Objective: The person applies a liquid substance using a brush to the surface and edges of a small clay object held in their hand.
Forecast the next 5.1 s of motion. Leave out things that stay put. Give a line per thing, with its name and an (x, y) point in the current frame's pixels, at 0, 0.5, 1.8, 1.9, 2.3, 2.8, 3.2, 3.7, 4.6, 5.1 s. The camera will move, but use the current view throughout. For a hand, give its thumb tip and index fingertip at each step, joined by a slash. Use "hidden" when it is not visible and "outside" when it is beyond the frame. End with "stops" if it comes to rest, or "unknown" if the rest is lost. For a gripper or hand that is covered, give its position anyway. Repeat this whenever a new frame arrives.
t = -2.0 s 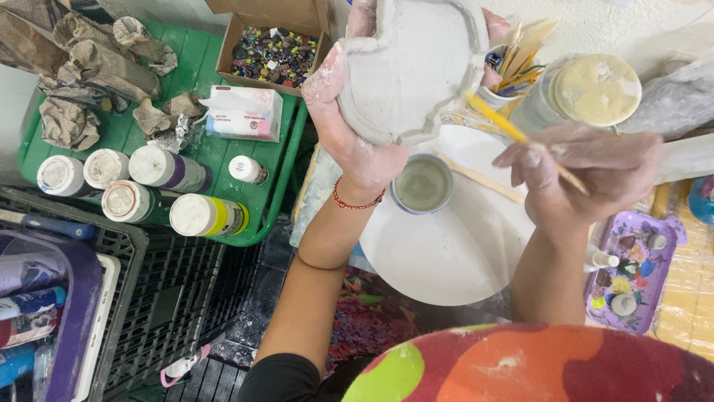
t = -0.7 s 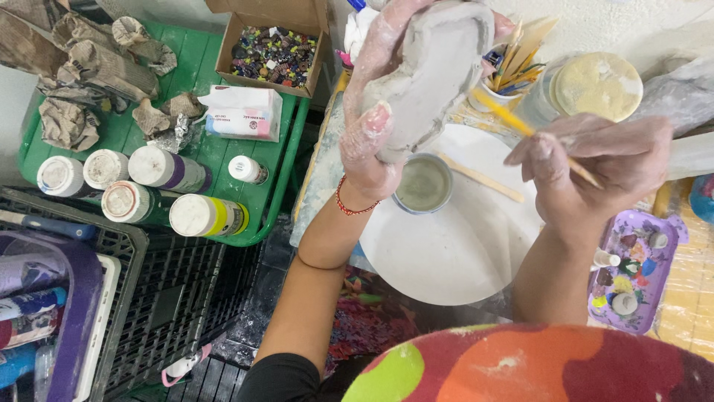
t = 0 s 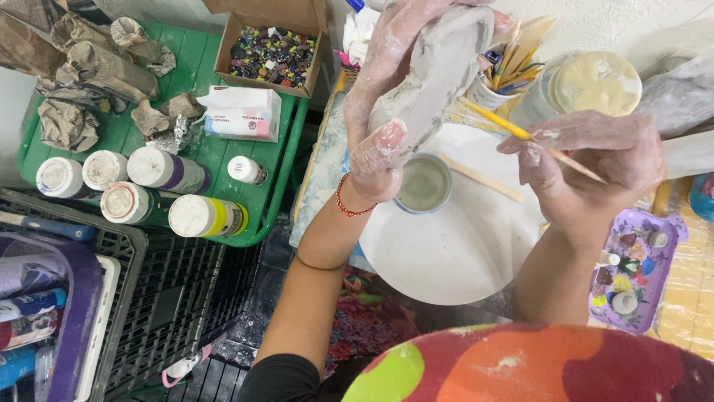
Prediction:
gray clay dish: (433, 78) (434, 80) (439, 83) (440, 83) (442, 82) (441, 81) (444, 83) (448, 84) (427, 74) (413, 72)
yellow paintbrush: (529, 138) (518, 149) (518, 153) (527, 149) (538, 146) (519, 149) (539, 146) (511, 167) (549, 148) (535, 161)
left hand: (398, 126)/(442, 9) (399, 129)/(445, 7) (402, 145)/(459, 7) (400, 146)/(458, 5) (404, 142)/(454, 4) (411, 145)/(455, 14) (416, 147)/(458, 11) (427, 151)/(464, 24) (359, 106)/(415, 2) (325, 89)/(374, 10)
right hand: (537, 138)/(565, 129) (515, 150)/(552, 142) (540, 144)/(563, 145) (548, 142)/(570, 144) (563, 141)/(574, 138) (522, 144)/(561, 145) (554, 140)/(567, 142) (520, 158)/(544, 159) (575, 147)/(587, 132) (570, 153)/(551, 155)

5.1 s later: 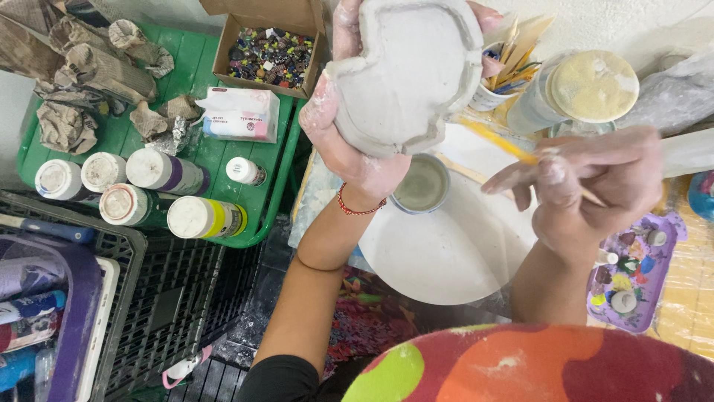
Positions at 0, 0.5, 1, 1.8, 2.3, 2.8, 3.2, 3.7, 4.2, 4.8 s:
gray clay dish: (406, 74) (410, 79) (437, 83) (456, 100) (457, 93) (456, 90) (450, 85) (449, 84) (450, 83) (461, 95)
yellow paintbrush: (529, 160) (536, 150) (567, 150) (608, 140) (620, 150) (614, 150) (614, 175) (615, 178) (624, 173) (604, 141)
left hand: (320, 92)/(367, 13) (334, 114)/(393, 2) (353, 65)/(443, 4) (385, 64)/(505, 24) (376, 47)/(482, 14) (372, 36)/(486, 5) (367, 29)/outside (367, 29)/outside (371, 33)/outside (399, 20)/(520, 0)
right hand: (563, 151)/(545, 154) (555, 143)/(537, 153) (596, 149)/(608, 133) (560, 138)/(679, 123) (625, 197)/(628, 140) (643, 169)/(644, 142) (653, 208)/(609, 156) (608, 182)/(613, 156) (600, 176)/(664, 186) (669, 157)/(623, 134)

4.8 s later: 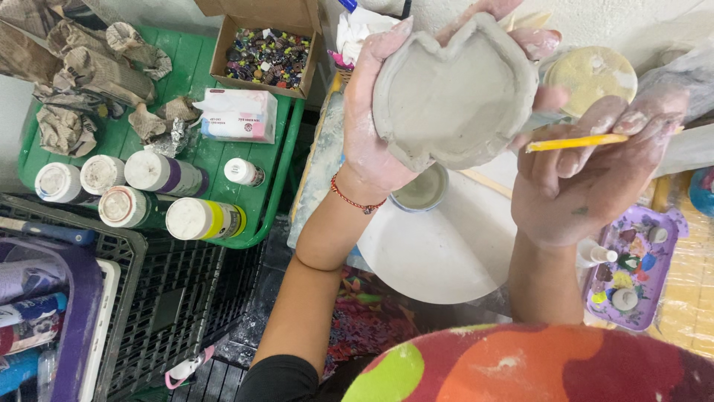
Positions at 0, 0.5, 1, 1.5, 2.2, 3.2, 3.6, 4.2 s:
gray clay dish: (455, 95) (457, 92) (453, 89) (453, 87) (453, 86) (450, 86) (447, 85) (428, 82)
yellow paintbrush: (600, 138) (596, 122) (595, 124) (608, 120) (574, 127) (568, 127) (580, 123) (508, 117)
left hand: (392, 20)/outside (403, 21)/outside (399, 19)/outside (399, 28)/(495, 9) (394, 53)/(441, 48) (390, 49)/(440, 44) (397, 46)/(457, 38) (385, 45)/(455, 42)
right hand: (665, 154)/(619, 132) (653, 129)/(623, 109) (643, 143)/(618, 117) (641, 142)/(631, 118) (617, 124)/(592, 118) (603, 122)/(597, 115) (610, 125)/(601, 119) (528, 129)/(538, 126)

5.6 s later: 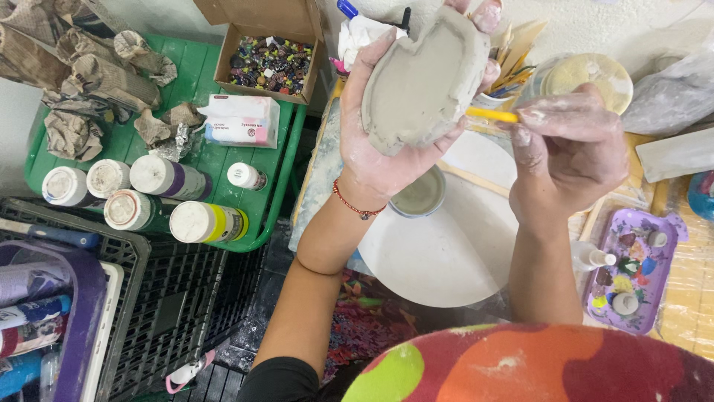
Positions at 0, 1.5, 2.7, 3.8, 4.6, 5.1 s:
yellow paintbrush: (515, 118) (498, 143) (540, 135) (524, 117) (527, 123) (546, 105)
left hand: (377, 37)/(453, 30) (376, 38)/(454, 17) (357, 43)/(437, 11) (362, 49)/(435, 15) (364, 46)/(449, 0) (368, 40)/(460, 0)
right hand: (524, 121)/(546, 121) (511, 142)/(528, 143) (544, 138)/(554, 130) (532, 122)/(546, 122) (540, 122)/(549, 123) (549, 130)/(555, 128)

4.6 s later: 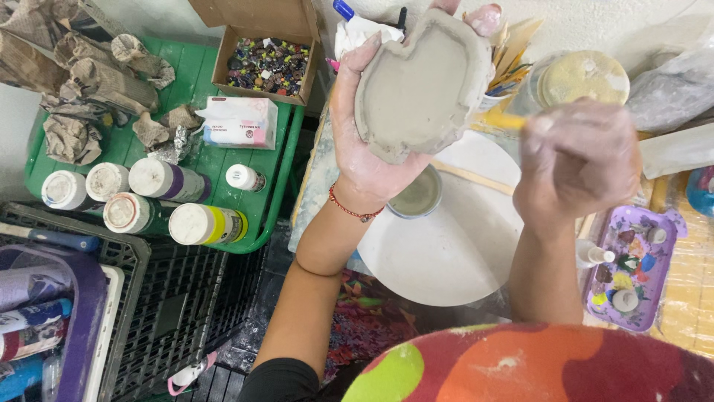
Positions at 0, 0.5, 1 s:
yellow paintbrush: (524, 123) (544, 105) (553, 102)
left hand: (362, 45)/outside (365, 40)/outside (371, 32)/(462, 4)
right hand: (538, 121)/(547, 122) (547, 129)/(552, 127) (558, 116)/(571, 114)

